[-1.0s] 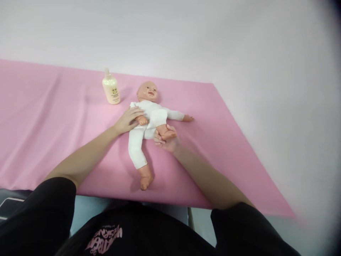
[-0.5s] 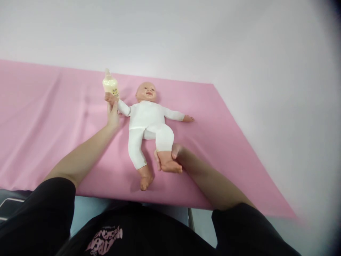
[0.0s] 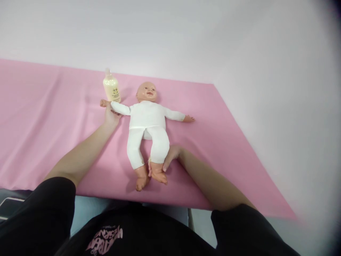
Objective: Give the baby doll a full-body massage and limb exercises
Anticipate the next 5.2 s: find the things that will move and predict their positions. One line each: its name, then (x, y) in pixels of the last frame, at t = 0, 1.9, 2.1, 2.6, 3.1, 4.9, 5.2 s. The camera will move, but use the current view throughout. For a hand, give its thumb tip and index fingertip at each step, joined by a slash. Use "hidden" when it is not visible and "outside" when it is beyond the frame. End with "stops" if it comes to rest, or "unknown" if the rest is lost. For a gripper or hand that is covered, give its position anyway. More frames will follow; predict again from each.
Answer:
left hand: (107, 102)/(114, 101) (110, 99)/(112, 94) (104, 101)/(116, 99) (105, 101)/(111, 99) (122, 104)/(117, 97) unknown
right hand: (167, 174)/(154, 172) (176, 148)/(159, 153) (168, 171)/(154, 172) (167, 172)/(151, 172) (184, 155)/(163, 162) unknown

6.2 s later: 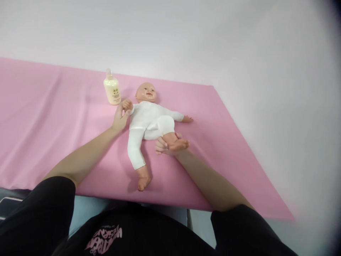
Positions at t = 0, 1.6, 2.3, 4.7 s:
left hand: (129, 110)/(130, 102) (105, 101)/(110, 98) (120, 103)/(119, 96) (114, 101)/(112, 95)
right hand: (177, 132)/(165, 144) (158, 162)/(146, 158) (174, 135)/(163, 146) (176, 147)/(164, 156)

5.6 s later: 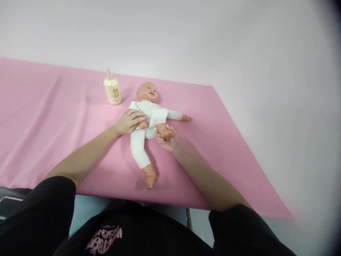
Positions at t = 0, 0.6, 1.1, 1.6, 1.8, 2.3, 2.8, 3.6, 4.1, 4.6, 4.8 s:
left hand: (139, 124)/(146, 119) (126, 107)/(125, 100) (107, 100)/(107, 97) unknown

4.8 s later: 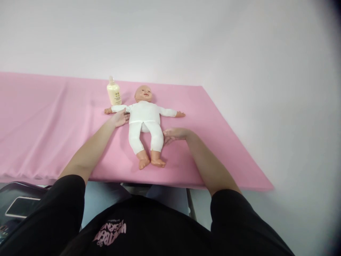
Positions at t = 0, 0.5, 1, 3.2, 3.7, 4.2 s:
left hand: (126, 107)/(132, 111) (132, 108)/(137, 110) (133, 111)/(137, 111) (139, 121)/(141, 121) (136, 142)/(143, 144) (127, 160)/(136, 160)
right hand: (161, 135)/(159, 140) (174, 114)/(168, 114) (177, 109)/(172, 108) (156, 117)/(154, 110) (163, 111)/(165, 104) (174, 107)/(181, 102)

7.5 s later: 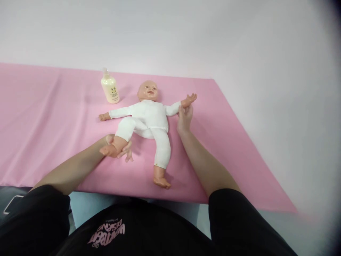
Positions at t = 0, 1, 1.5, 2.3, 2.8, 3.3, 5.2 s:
left hand: (108, 142)/(122, 150) (129, 128)/(137, 138) (114, 163)/(127, 158) (127, 122)/(135, 132) (132, 122)/(139, 132) (132, 123)/(139, 133) (139, 138)/(142, 140)
right hand: (180, 106)/(187, 96) (159, 116)/(160, 107) (188, 109)/(194, 105) (158, 118)/(155, 110) (157, 120)/(150, 114) (156, 120)/(149, 115) (156, 118)/(155, 110)

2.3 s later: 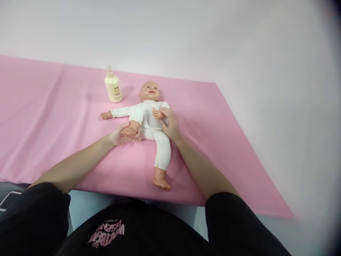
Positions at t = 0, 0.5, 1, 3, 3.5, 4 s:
left hand: (129, 122)/(137, 132) (134, 121)/(141, 132) (134, 123)/(141, 133) (140, 138)/(144, 140) (123, 167)/(133, 161) (119, 127)/(130, 139)
right hand: (160, 119)/(158, 110) (159, 121)/(152, 115) (158, 121)/(151, 115) (158, 119)/(158, 111) (187, 109)/(195, 101) (183, 109)/(194, 98)

